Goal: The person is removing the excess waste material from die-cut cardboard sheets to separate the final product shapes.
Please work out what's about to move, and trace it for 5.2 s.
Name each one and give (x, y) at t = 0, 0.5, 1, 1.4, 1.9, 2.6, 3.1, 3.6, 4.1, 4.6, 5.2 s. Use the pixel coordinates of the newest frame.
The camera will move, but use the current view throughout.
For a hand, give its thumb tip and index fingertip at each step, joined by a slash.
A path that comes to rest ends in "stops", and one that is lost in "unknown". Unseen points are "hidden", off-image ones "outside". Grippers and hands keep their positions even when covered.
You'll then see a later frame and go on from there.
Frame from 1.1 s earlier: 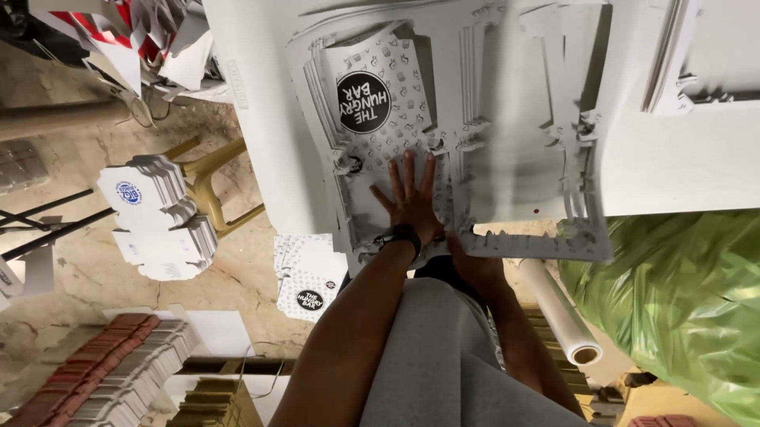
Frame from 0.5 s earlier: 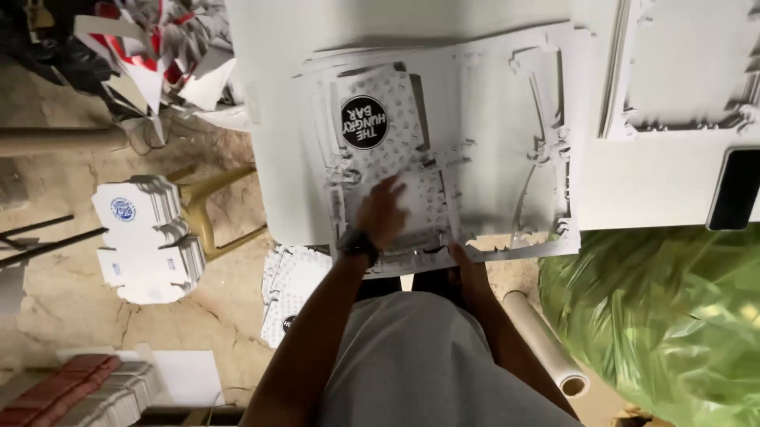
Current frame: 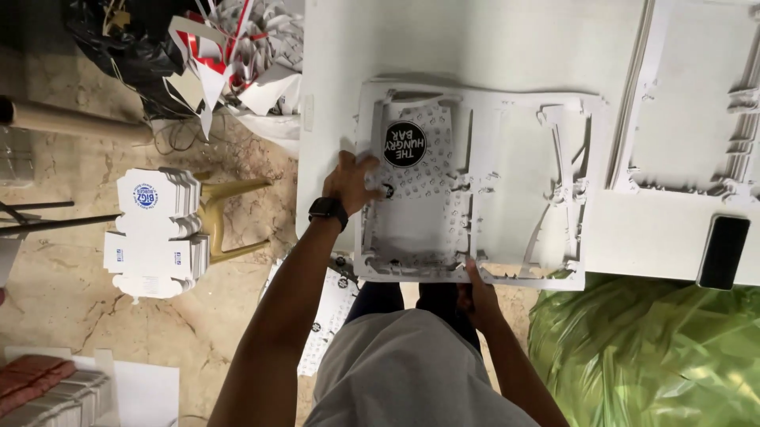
stack of white die-cut cardboard waste frames: (475, 184) (476, 181) (480, 180) (484, 181) (488, 180) (491, 184) (491, 178) (484, 177) (479, 175) (487, 167) (480, 175)
left hand: (380, 194)/(378, 161) (379, 187)/(385, 156) (383, 186)/(388, 162) (393, 192)/(402, 166) (404, 192)/(407, 161) (387, 207)/(395, 184) (387, 192)/(399, 163) (375, 195)/(387, 161) (372, 190)/(382, 163) (380, 181)/(391, 149) (370, 180)/(382, 150)
right hand: (468, 259)/(459, 285) (474, 287)/(469, 294) (477, 313)/(474, 322) (476, 317)/(476, 324) (478, 317)/(477, 324) (485, 306)/(485, 308) (490, 303)/(494, 303) (490, 322)/(492, 324) (491, 316)/(494, 318) (488, 316)/(489, 318) (489, 323)/(491, 325)

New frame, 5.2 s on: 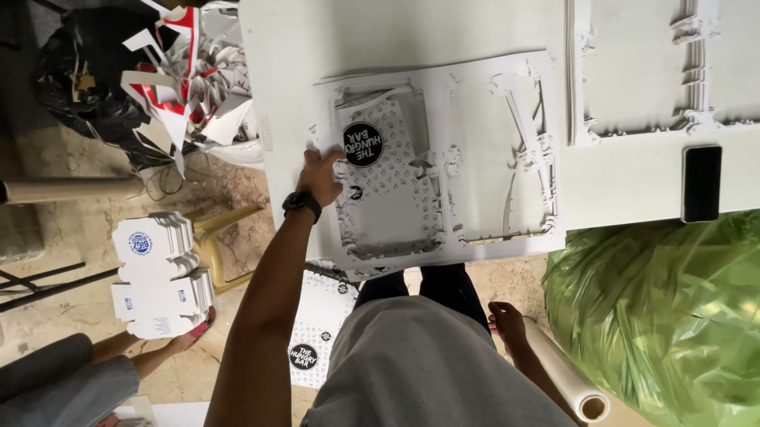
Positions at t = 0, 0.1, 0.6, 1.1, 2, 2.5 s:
left hand: (339, 187)/(344, 156) (339, 184)/(342, 157) (345, 191)/(344, 164) (347, 174)/(356, 143) (345, 181)/(345, 153) (341, 191)/(342, 159)

